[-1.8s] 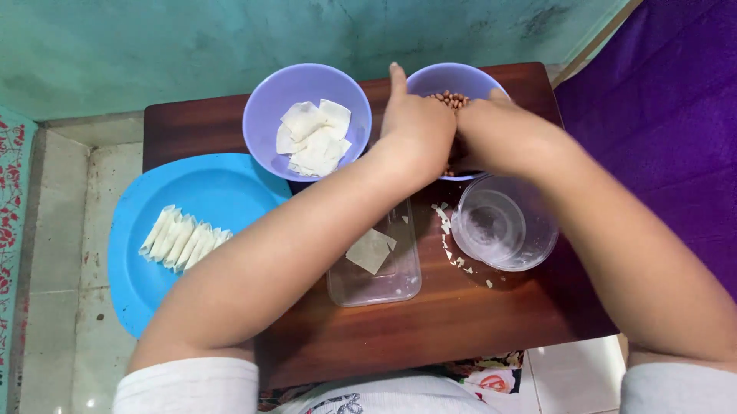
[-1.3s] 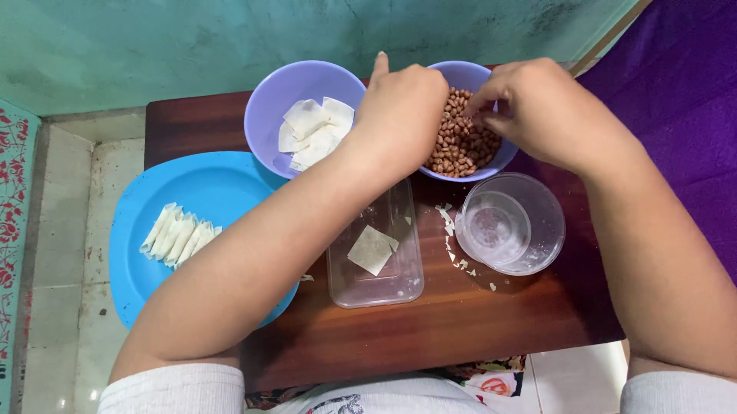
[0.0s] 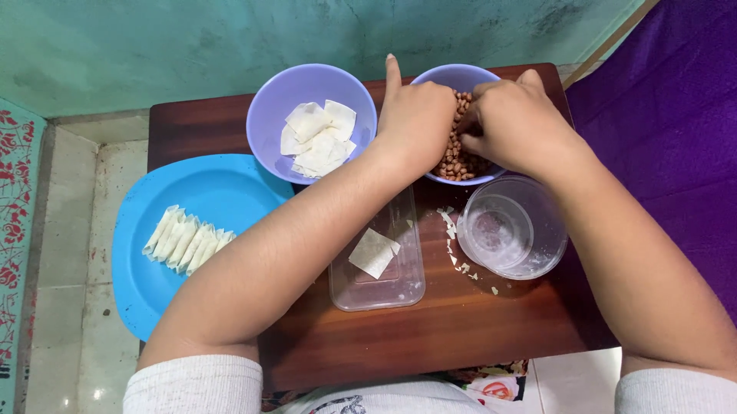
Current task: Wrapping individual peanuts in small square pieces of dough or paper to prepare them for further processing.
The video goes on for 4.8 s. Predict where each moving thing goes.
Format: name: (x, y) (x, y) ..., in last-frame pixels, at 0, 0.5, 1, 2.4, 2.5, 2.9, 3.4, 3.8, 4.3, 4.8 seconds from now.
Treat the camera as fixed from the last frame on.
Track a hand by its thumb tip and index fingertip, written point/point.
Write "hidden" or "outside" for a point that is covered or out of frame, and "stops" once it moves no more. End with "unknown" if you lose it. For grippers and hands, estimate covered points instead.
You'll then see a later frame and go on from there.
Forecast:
left hand: (437, 112)/(428, 120) (441, 117)/(435, 120) (420, 171)/(412, 170) (357, 273)/(358, 246) (356, 270)/(358, 246) (357, 276)/(366, 253) (366, 276)/(366, 258) (367, 277)/(367, 257) (368, 274)/(364, 264) (365, 272)/(367, 264)
right hand: (471, 140)/(470, 133) (470, 139)/(467, 125) (447, 180)/(438, 157) (376, 279)/(369, 258) (377, 281)/(368, 257) (381, 279)/(383, 268) (387, 279)/(384, 270) (387, 283)/(383, 271) (384, 272)/(384, 263) (382, 276)/(378, 263)

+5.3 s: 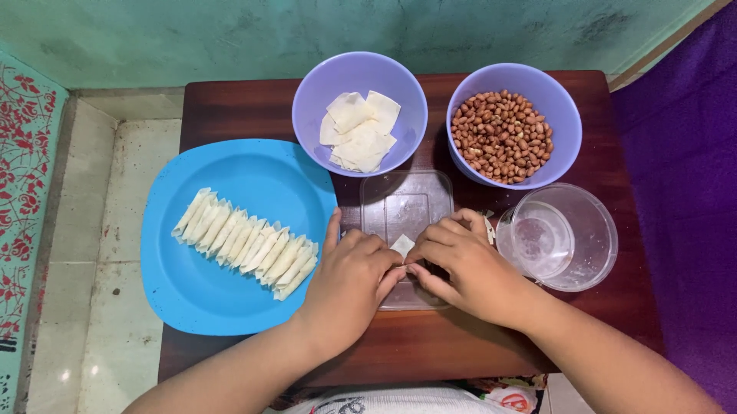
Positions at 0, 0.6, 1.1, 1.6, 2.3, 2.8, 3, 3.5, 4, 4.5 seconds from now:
right hand: (416, 273)/(415, 267) (414, 269)/(412, 268) (413, 267)/(412, 267) (415, 279)/(415, 265) (415, 276)/(417, 265) (485, 267)/(463, 239) (567, 230)/(554, 220) (538, 232)/(526, 219) (556, 219)/(549, 206) (436, 272)/(411, 246)

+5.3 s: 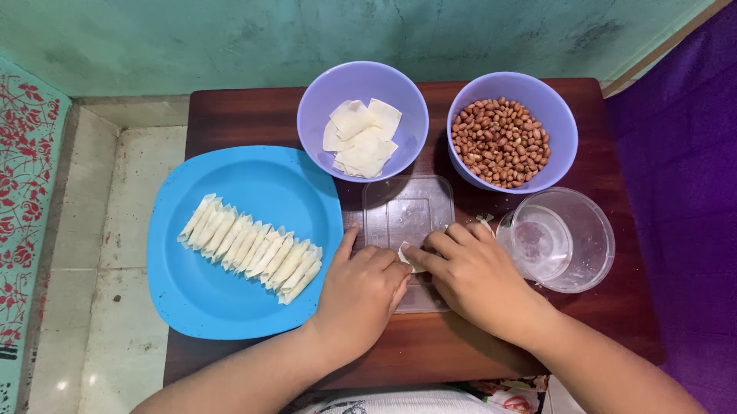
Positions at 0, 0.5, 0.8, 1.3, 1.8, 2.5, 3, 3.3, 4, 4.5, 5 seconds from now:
left hand: (403, 279)/(405, 265) (405, 275)/(405, 264) (406, 271)/(406, 263) (407, 269)/(404, 261) (405, 272)/(405, 258) (406, 271)/(404, 257) (404, 266)/(402, 254) (404, 264)/(401, 254) (407, 268)/(410, 252) (412, 260)/(408, 245) (407, 264)/(405, 251)
right hand: (431, 273)/(409, 244) (420, 279)/(422, 263) (419, 277)/(421, 267) (420, 277)/(420, 263) (420, 274)/(418, 263) (418, 273)/(416, 260) (416, 272)/(416, 259) (416, 270)/(415, 257) (419, 270)/(415, 260) (431, 252)/(408, 241) (420, 270)/(409, 250)

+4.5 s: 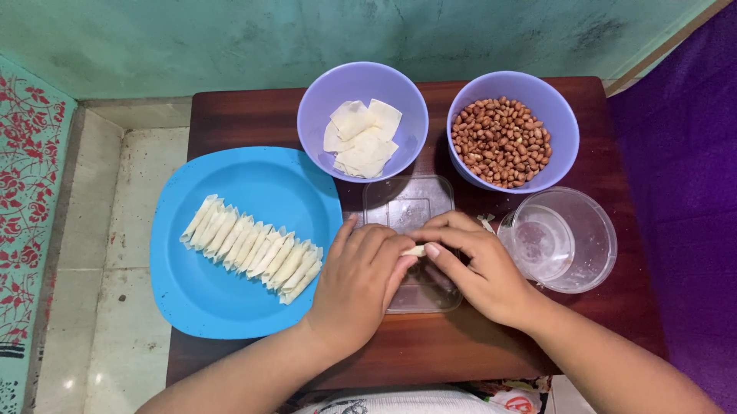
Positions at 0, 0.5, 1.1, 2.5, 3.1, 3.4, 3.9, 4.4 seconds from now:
small square dough wrapper: (415, 251) (398, 258) (398, 258) (399, 271) (186, 239) (179, 219) (191, 221) (192, 223)
left hand: (412, 258)/(409, 243) (407, 262)/(405, 249) (410, 265)/(410, 256) (407, 281)/(413, 241) (190, 256)/(180, 241) (175, 227)/(176, 226) (185, 228)/(185, 234) (190, 229)/(188, 233)
right hand: (431, 251)/(409, 239) (421, 269)/(409, 248) (420, 270)/(418, 254) (417, 271)/(410, 263) (207, 244)/(199, 231) (188, 220)/(189, 216) (208, 221)/(210, 221) (209, 220)/(209, 219)

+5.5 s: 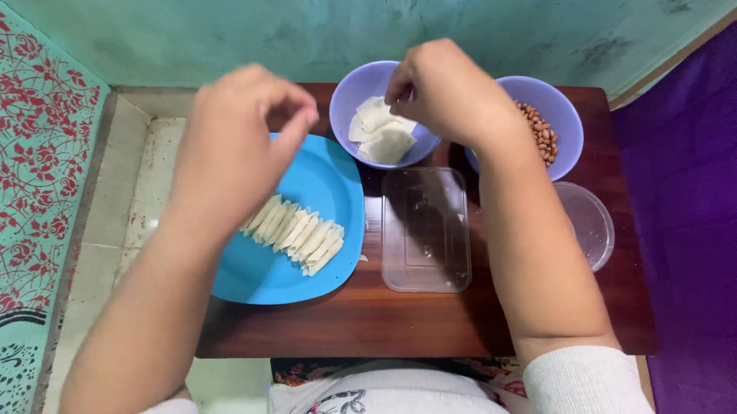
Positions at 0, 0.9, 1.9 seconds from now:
small square dough wrapper: (374, 114) (381, 112) (392, 109)
left hand: (305, 119)/(304, 115) (356, 120)/(357, 121) (378, 93)/(366, 107)
right hand: (407, 111)/(395, 98) (404, 116)/(391, 112) (404, 82)/(394, 80)

